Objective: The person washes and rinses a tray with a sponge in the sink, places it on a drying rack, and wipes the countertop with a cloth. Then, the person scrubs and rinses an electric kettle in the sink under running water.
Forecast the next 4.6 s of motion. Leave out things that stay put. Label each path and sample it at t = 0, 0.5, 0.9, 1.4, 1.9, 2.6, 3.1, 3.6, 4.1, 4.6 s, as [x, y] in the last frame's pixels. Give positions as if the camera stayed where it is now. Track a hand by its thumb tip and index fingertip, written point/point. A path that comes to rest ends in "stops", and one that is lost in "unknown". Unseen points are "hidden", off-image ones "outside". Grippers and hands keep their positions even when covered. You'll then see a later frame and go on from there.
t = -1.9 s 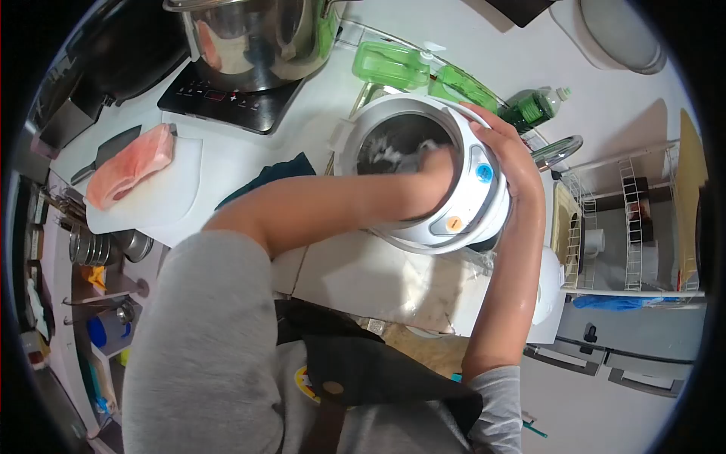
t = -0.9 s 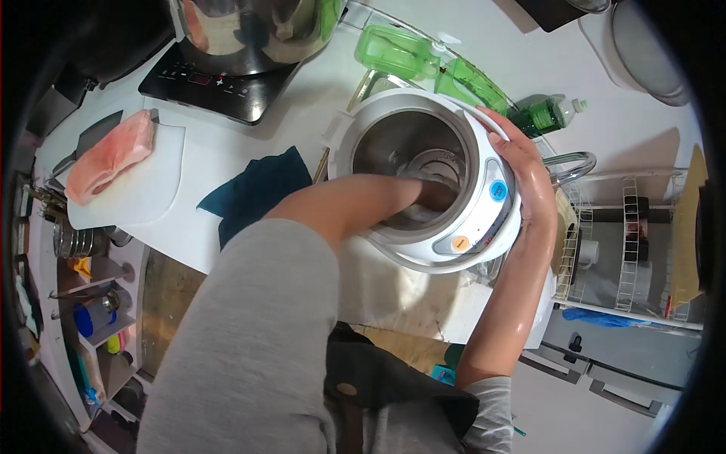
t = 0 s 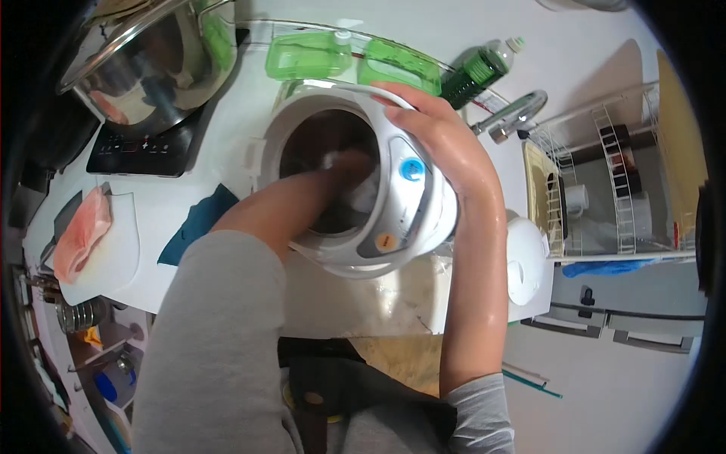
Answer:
white electric kettle: [354, 176] [363, 188] [358, 178] [356, 185] [354, 179] [368, 204] [380, 209] [436, 222] [446, 196] [424, 182]
yellow and green sponge: hidden [349, 116] [312, 112] [353, 150] [328, 115] [234, 155] [319, 193] [414, 132] hidden hidden
left hand: [372, 164]/[370, 165] [374, 111]/[395, 106] [315, 104]/[320, 102] [357, 138]/[364, 135] [306, 146]/[316, 138] [220, 145]/[245, 147] [339, 255]/[365, 208] [460, 153]/[457, 123] [420, 173]/[384, 151] [394, 201]/[361, 167]
right hand: [392, 111]/[377, 92] [388, 105]/[372, 88] [387, 111]/[374, 90] [390, 113]/[377, 91] [388, 112]/[380, 89] [246, 80]/[274, 40] [445, 180]/[424, 147] [481, 182]/[469, 148] [437, 151]/[437, 149] [429, 122]/[425, 125]

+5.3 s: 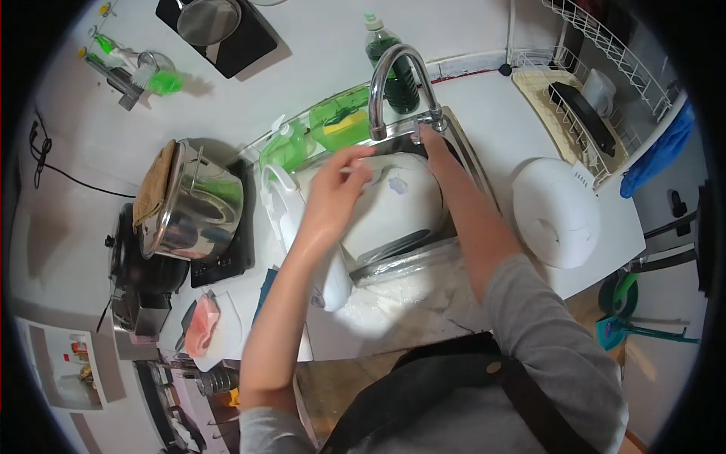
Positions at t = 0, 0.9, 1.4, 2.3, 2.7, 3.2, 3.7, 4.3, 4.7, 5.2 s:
white electric kettle: [361, 216] [357, 230] [358, 233] [375, 207] [391, 201] [381, 204] [375, 200] [374, 198] [374, 200] [366, 194]
left hand: [364, 165]/[368, 158] [293, 208]/[292, 199] [334, 187]/[344, 201] [377, 136]/[382, 131] [405, 108]/[409, 107] [412, 141]/[407, 132] [407, 149]/[407, 143] [376, 138]/[379, 133] [382, 158]/[386, 161] [301, 173]/[305, 175]
right hand: [418, 124]/[411, 133] [375, 185]/[383, 169] [391, 166]/[392, 166] [410, 122]/[401, 113] [423, 106]/[426, 113] [433, 160]/[433, 131] [431, 140]/[424, 129] [342, 111]/[347, 112] [357, 124]/[356, 133] [360, 137]/[352, 143]

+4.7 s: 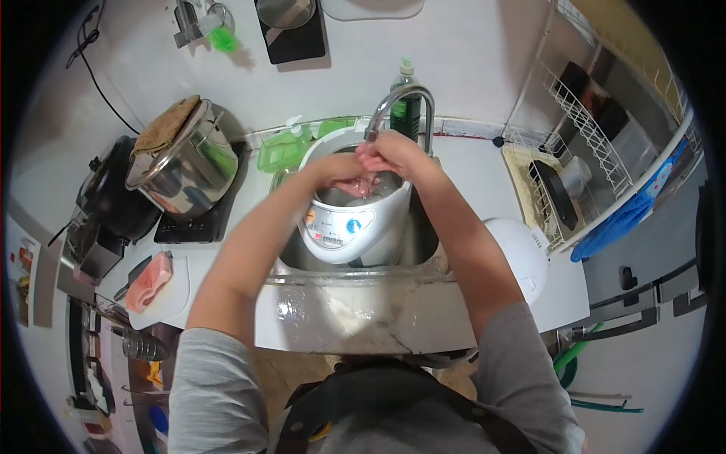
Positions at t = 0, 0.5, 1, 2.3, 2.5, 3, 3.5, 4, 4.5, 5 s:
white electric kettle: [357, 207] [352, 201] [357, 203] [360, 203] [353, 200] [350, 190] [354, 176] [297, 199] [270, 227] [268, 230]
left hand: [375, 176]/[376, 180] [308, 163]/[309, 166] [383, 156]/[386, 165] [376, 178]/[389, 165] [321, 152]/[336, 135] [322, 233]/[326, 211] [336, 220]/[329, 186] [346, 201]/[315, 137] [311, 213]/[277, 162] [327, 213]/[286, 166]
right hand: [365, 142]/[361, 149] [364, 153]/[355, 156] [399, 143]/[387, 139] [406, 149]/[399, 150] [406, 164]/[400, 165] [417, 166]/[409, 169] [445, 170]/[422, 162] [387, 200]/[348, 190] [354, 216]/[315, 212] [350, 227]/[317, 215]

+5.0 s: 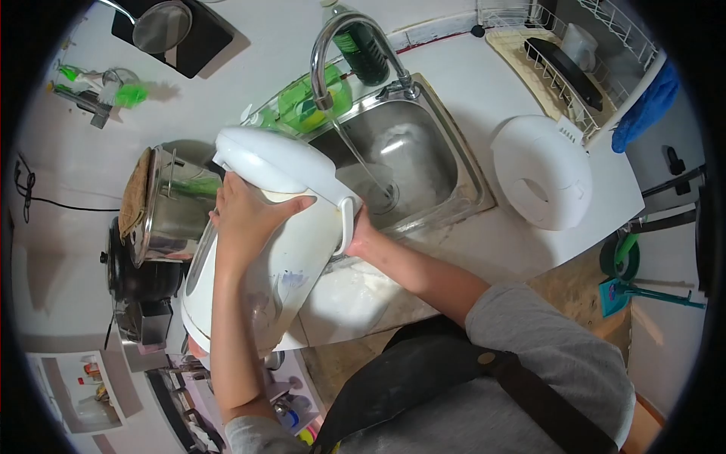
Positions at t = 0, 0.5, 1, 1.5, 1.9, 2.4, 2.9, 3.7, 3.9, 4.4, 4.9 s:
white electric kettle: [267, 241] [265, 237] [266, 236] [267, 237] [265, 214] [332, 154] [325, 166] [311, 171] [310, 170] [332, 156] [306, 145]
left hand: [306, 206]/[243, 176] [303, 183]/[241, 160] [295, 174]/[243, 158] [289, 178]/[242, 162] [289, 192]/[237, 149] [244, 163]/[247, 136] [259, 196]/[271, 184] [264, 205]/[269, 189] [278, 216]/[273, 192] [317, 218]/[310, 195] [312, 208]/[274, 159]
right hand: [354, 192]/[313, 196] [355, 192]/[315, 194] [360, 192]/[317, 204] [359, 193]/[314, 205] [381, 160]/[335, 164] [437, 114]/[410, 104] [409, 112]/[420, 100] [303, 120]/[307, 115] [320, 115]/[326, 106] [404, 122]/[401, 121] [423, 119]/[376, 118]

